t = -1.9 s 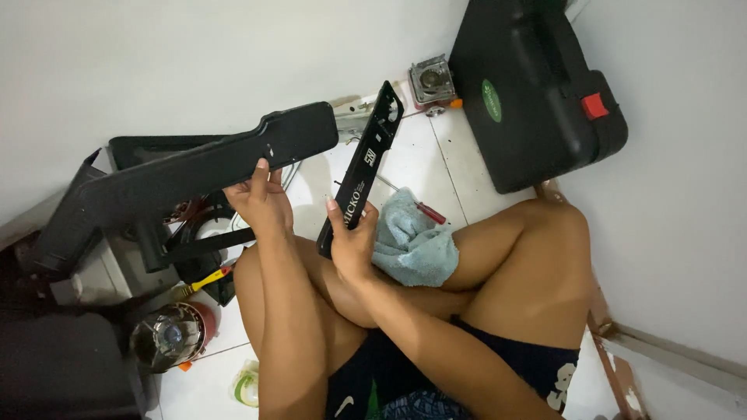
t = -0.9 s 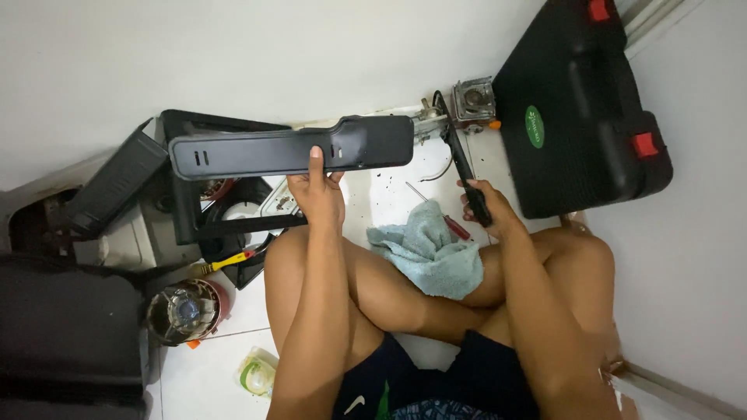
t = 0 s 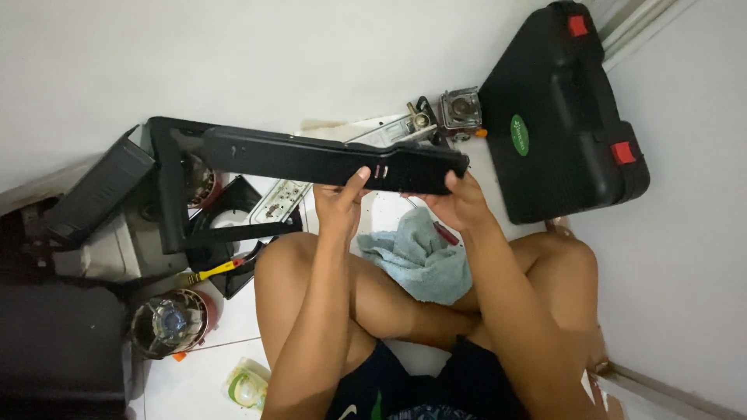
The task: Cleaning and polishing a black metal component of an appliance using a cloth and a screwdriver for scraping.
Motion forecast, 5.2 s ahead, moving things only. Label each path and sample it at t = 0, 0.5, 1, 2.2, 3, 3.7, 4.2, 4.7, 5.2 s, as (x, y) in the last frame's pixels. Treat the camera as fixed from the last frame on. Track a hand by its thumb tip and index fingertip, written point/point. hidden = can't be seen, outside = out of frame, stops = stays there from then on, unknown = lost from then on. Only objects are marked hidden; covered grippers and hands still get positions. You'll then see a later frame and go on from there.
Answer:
long black slotted metal panel: (335, 162) (333, 165) (338, 159) (335, 153) (298, 158) (326, 162) (320, 161) (333, 158) (319, 158)
light blue cloth: (420, 257) (420, 257) (420, 257) (434, 271) (370, 148) (418, 163) (389, 163) (396, 158) (387, 186)
left hand: (362, 173)/(350, 155) (355, 175)/(348, 153) (365, 170)/(346, 152) (311, 163)/(355, 133) (301, 180)/(321, 146) (332, 184)/(351, 148) (334, 182)/(346, 153) (349, 177)/(354, 149) (328, 176)/(333, 144)
right hand: (451, 171)/(426, 156) (450, 168)/(416, 163) (445, 178)/(427, 169) (423, 257)/(430, 229) (339, 199)/(331, 165) (380, 208)/(385, 172) (385, 188)/(382, 167) (386, 177)/(386, 174) (376, 214)/(376, 211)

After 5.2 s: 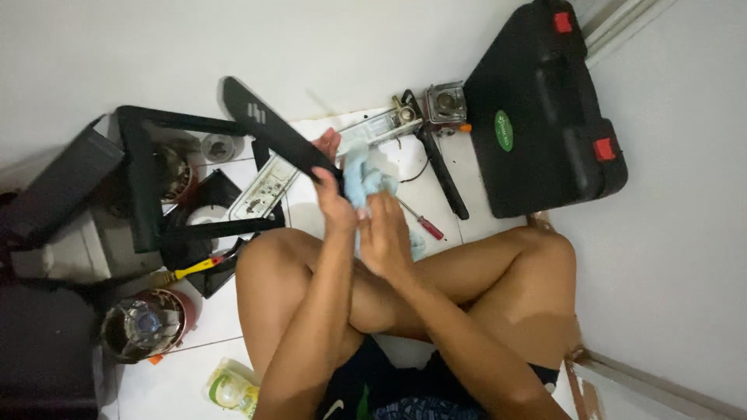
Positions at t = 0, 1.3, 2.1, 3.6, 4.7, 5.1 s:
long black slotted metal panel: (301, 152) (284, 155) (335, 139) (303, 146) (343, 142) (354, 153)
light blue cloth: (371, 181) (406, 245) (391, 230) (382, 253) (394, 256) (439, 263)
left hand: (311, 170)/(316, 138) (260, 173)/(298, 129) (328, 169)/(367, 145) (288, 166)/(336, 143) (325, 163)/(373, 150) (328, 159)/(388, 159)
right hand: (361, 209)/(360, 206) (443, 220)/(425, 230) (376, 228)/(381, 197) (357, 243)/(386, 198) (400, 210)/(400, 209) (433, 250)/(434, 227)

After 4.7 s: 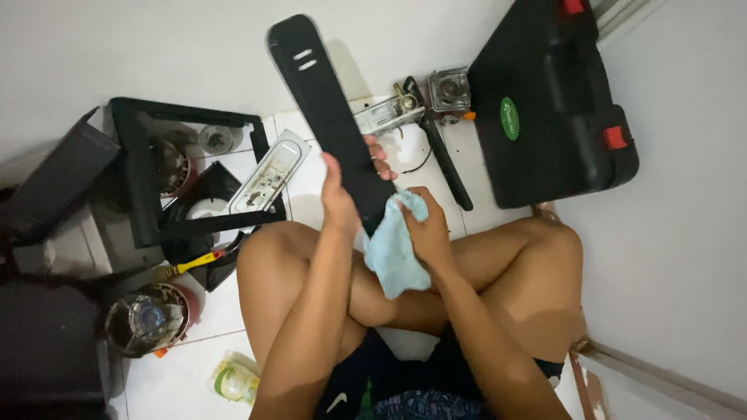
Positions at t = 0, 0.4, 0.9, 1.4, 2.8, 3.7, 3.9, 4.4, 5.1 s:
long black slotted metal panel: (337, 131) (349, 141) (403, 151) (410, 208) (397, 210) (405, 228) (394, 221) (392, 221) (394, 232)
light blue cloth: (394, 247) (442, 253) (405, 137) (434, 157) (431, 175) (421, 178) (414, 184) (421, 189) (419, 190)
left hand: (319, 153)/(370, 138) (322, 148)/(385, 147) (422, 185)/(413, 163) (373, 141)/(381, 121) (382, 149)/(385, 190) (398, 163)/(397, 147) (395, 161)/(390, 142) (397, 165)/(396, 166) (408, 173)/(382, 156)
right hand: (400, 199)/(400, 199) (435, 240)/(436, 216) (393, 115)/(425, 71) (446, 122)/(442, 120) (439, 136)/(438, 125) (438, 136)/(436, 135) (412, 144)/(435, 127) (449, 146)/(444, 134) (427, 141)/(430, 148)

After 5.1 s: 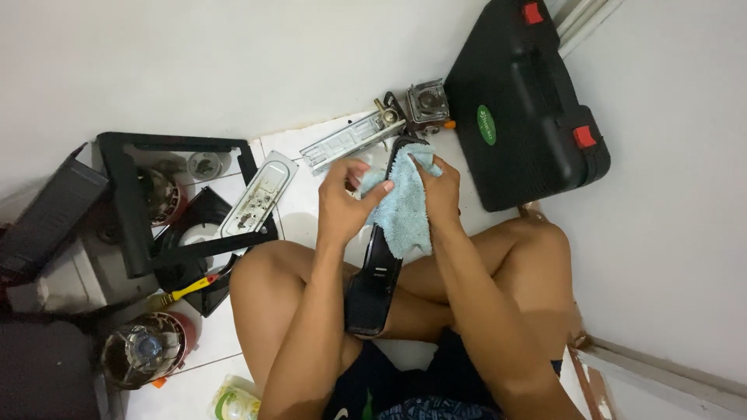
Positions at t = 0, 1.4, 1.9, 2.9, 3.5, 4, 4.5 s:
long black slotted metal panel: (382, 243) (329, 225) (370, 289) (371, 279) (368, 241) (391, 226) (407, 188)
light blue cloth: (403, 201) (413, 241) (356, 198) (383, 175) (382, 160) (408, 141) (476, 121)
left hand: (391, 185)/(365, 170) (286, 166)/(349, 147) (333, 172)/(392, 182) (351, 186)/(382, 182) (359, 175)/(399, 190) (385, 192)/(395, 191) (391, 200)/(396, 196)
right hand: (407, 154)/(411, 161) (442, 216)/(450, 201) (353, 205)/(388, 122) (407, 157)/(430, 123) (395, 177)/(386, 125) (416, 119)/(426, 113) (422, 127)/(437, 108)

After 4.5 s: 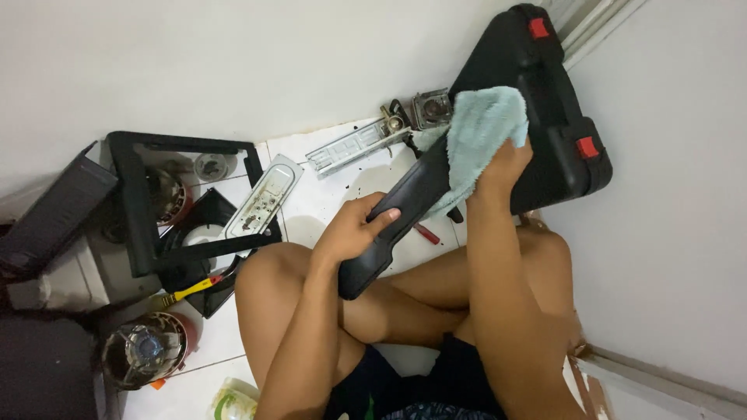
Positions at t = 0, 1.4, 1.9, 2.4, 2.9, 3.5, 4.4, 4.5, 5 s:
long black slotted metal panel: (411, 201) (295, 134) (322, 152) (259, 157) (270, 157) (259, 158) (347, 126) (340, 130) (357, 130)
light blue cloth: (481, 138) (378, 261) (373, 235) (397, 258) (439, 257) (352, 253) (388, 281) (391, 279) (384, 261)
left hand: (395, 212)/(399, 208) (312, 163)/(305, 142) (328, 186)/(335, 169) (261, 184)/(303, 155) (265, 185)/(313, 158) (290, 178)/(279, 166) (358, 182)/(362, 174) (353, 180)/(359, 174) (357, 188)/(363, 182)
right hand: (428, 142)/(443, 124) (391, 272)/(394, 252) (364, 220)/(390, 167) (412, 238)/(400, 236) (409, 227)/(413, 204) (362, 269)/(346, 215) (394, 239)/(384, 228) (403, 236)/(392, 227) (390, 227)/(386, 212)

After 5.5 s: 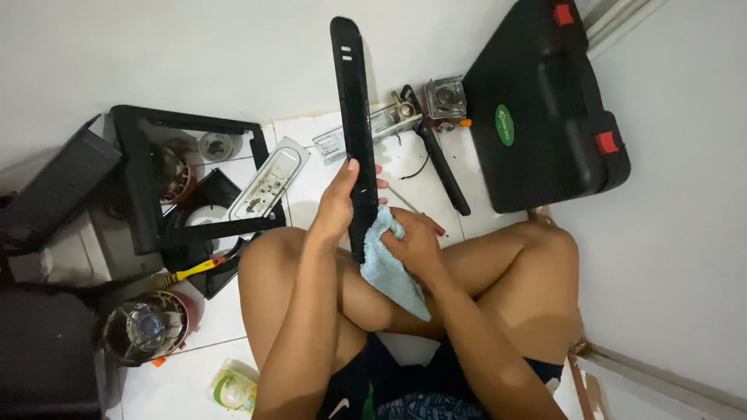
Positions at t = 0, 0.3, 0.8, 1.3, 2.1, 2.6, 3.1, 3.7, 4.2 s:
long black slotted metal panel: (356, 140) (364, 138) (351, 138) (372, 136) (357, 143) (385, 142) (405, 151) (397, 152) (389, 137)
light blue cloth: (388, 266) (389, 254) (394, 261) (395, 233) (401, 242) (406, 221) (424, 176) (416, 147) (387, 239)
left hand: (351, 163)/(362, 158) (361, 161)/(367, 158) (350, 155)/(353, 153) (373, 163)/(370, 157) (355, 158)/(360, 155) (388, 164)/(382, 158) (402, 175)/(397, 171) (393, 170)/(395, 170) (381, 168)/(392, 158)
right hand: (383, 230)/(384, 214) (400, 215)/(394, 207) (392, 224)/(388, 221) (398, 209)/(396, 198) (399, 206)/(395, 194) (407, 194)/(408, 186) (432, 142)/(435, 129) (421, 121)/(425, 108) (395, 222)/(398, 204)

